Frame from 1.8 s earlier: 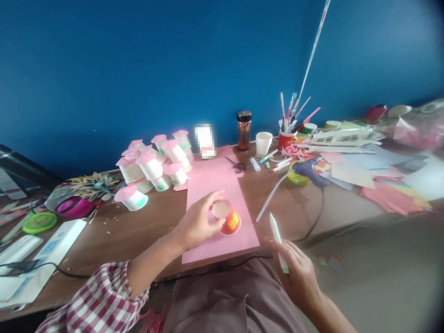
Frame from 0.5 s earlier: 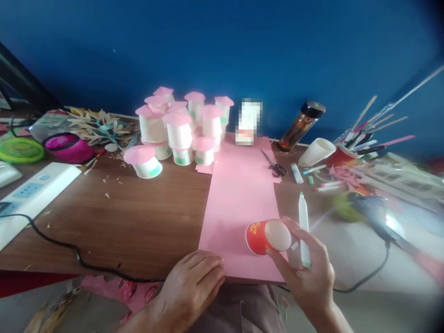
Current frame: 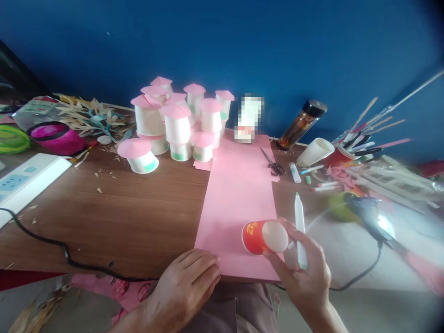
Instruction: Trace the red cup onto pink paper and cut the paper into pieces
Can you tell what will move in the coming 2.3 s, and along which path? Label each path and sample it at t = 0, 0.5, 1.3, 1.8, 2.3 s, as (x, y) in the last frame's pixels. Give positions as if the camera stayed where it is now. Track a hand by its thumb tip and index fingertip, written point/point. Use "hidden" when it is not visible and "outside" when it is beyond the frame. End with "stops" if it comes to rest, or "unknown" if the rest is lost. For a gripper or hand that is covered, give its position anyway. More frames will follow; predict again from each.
red paper cup with yellow print: (264, 237) (262, 233) (262, 233) (265, 236) (275, 236)
white marker pen: (300, 231) (298, 229) (295, 226) (294, 224) (294, 221)
left hand: (215, 276)/(223, 271) (212, 267)/(223, 266) (213, 276)/(223, 267) (249, 257)/(247, 228) (266, 261)/(286, 243)

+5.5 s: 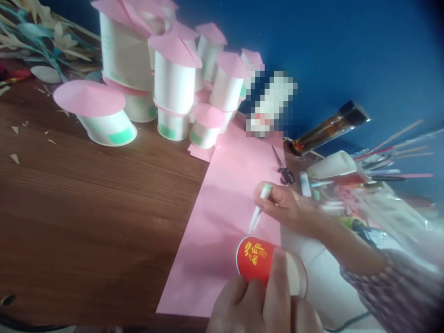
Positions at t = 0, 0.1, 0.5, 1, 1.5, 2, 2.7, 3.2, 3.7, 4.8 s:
red paper cup with yellow print: hidden (269, 266) (275, 268) (286, 272) (293, 283) (303, 297) (300, 303) (302, 305) (301, 306) (298, 298)
white marker pen: (259, 208) (266, 211) (291, 228) (322, 278) outside outside outside (246, 332) outside outside
right hand: (257, 199)/(263, 208) (266, 201)/(270, 210) (297, 225)/(292, 229) (326, 281)/(319, 279) outside outside outside outside/(237, 331) outside outside

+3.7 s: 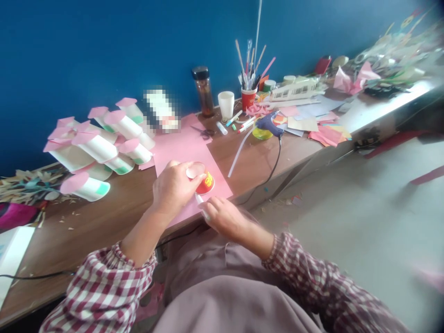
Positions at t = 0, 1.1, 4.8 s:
red paper cup with yellow print: (201, 179) (200, 178) (123, 205)
white marker pen: (203, 206) (245, 163) (171, 224)
left hand: (203, 173)/(197, 165) (204, 174)/(196, 164) (173, 236)/(176, 231)
right hand: (204, 212)/(201, 209) (252, 164)/(246, 161) unknown

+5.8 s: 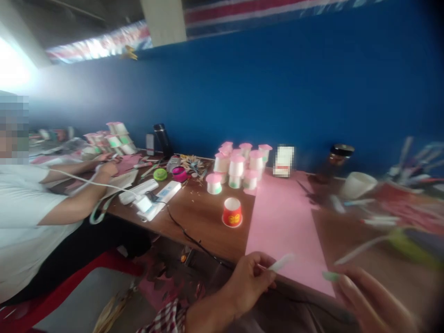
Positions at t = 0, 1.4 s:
white marker pen: (277, 265) (286, 293)
small green marker cap: (331, 276) (308, 296)
left hand: (276, 273)/(275, 268) (291, 297)/(298, 295)
right hand: (332, 280)/(329, 272) (316, 299)/(305, 295)

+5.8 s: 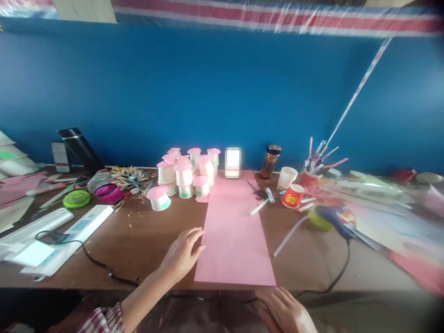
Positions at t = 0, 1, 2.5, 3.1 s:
left hand: (202, 245)/(207, 234) (193, 277)/(195, 259) stops
right hand: (266, 303)/(256, 293) (265, 296)/(254, 279) (256, 195)/(260, 193) (256, 192)/(259, 189)

